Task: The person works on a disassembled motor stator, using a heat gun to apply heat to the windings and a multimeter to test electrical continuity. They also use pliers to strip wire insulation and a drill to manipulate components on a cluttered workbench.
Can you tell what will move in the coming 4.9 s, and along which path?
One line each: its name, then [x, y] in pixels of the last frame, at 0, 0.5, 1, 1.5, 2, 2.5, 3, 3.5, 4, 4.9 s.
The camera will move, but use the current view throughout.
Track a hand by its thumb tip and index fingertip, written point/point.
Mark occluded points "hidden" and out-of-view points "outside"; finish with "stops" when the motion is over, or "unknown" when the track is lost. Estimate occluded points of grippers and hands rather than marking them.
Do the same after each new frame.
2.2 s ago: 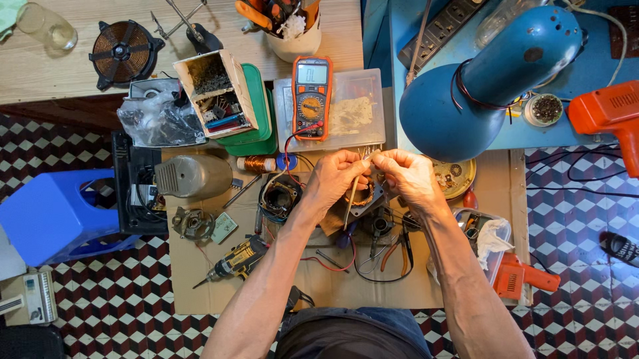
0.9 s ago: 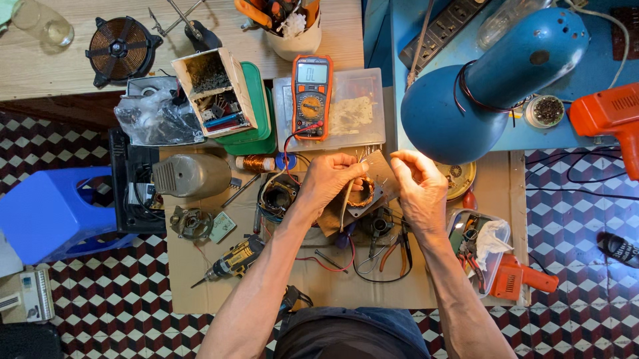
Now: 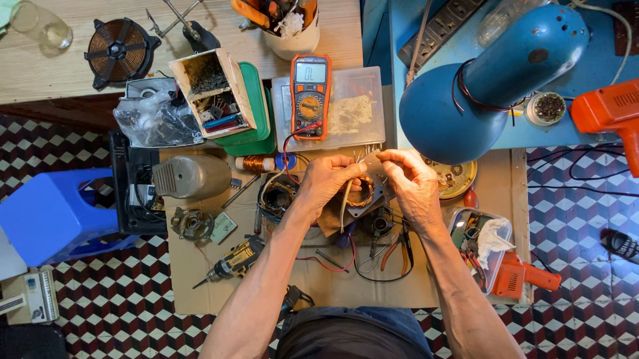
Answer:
right hand: [387, 164]/[381, 158] [404, 166]/[401, 156] [411, 175]/[408, 167] [414, 185]/[410, 176] [412, 183]/[408, 173] [387, 170]/[381, 160] [386, 168]/[379, 156] [407, 169]/[403, 158] [409, 172]/[405, 161] [444, 198]/[440, 189]

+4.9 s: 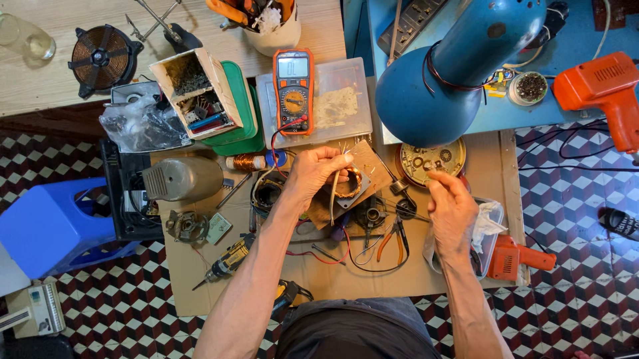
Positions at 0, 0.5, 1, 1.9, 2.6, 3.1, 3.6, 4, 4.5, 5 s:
pale insulating sleeve tube: [332, 194] [235, 256] [271, 293] [288, 305] stops
red multimeter probe: hidden hidden hidden [268, 285] [268, 285] [268, 285] [268, 285] [268, 285] [274, 264] [279, 327]
black multimeter probe: [402, 232] [402, 232] [402, 232] [402, 232] [402, 232] [402, 232] [402, 232] [402, 235] [398, 240] [406, 218]
left hand: [348, 158]/[346, 158] [237, 186]/[238, 182] [278, 240]/[279, 239] [339, 244]/[335, 247] [286, 260]/[286, 255] [307, 261]/[307, 254] [318, 286]/[325, 266] [298, 270]/[297, 260] [282, 241]/[287, 242] [287, 261]/[291, 243]
right hand: [432, 185]/[428, 176] [440, 237]/[438, 227] [406, 272]/[403, 262] [391, 264]/[390, 263] [365, 266]/[365, 257] [392, 277]/[392, 283] [402, 241]/[409, 236] [403, 244]/[409, 241] [395, 251]/[393, 242] [407, 217]/[399, 210]

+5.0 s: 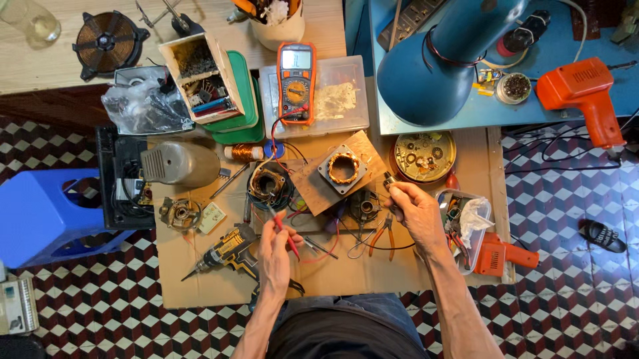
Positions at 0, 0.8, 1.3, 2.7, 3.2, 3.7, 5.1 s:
red multimeter probe: [284, 231] [353, 129] [350, 131] [354, 130] [351, 129] [350, 131] [329, 137]
black multimeter probe: [393, 193] [394, 188] [395, 190] [378, 188] stops
left hand: [281, 233]/[285, 219] [357, 140]/[357, 136] stops
right hand: [395, 190]/[387, 186] [397, 185]/[389, 181] [395, 184]/[388, 182] [381, 184]/[377, 185] stops

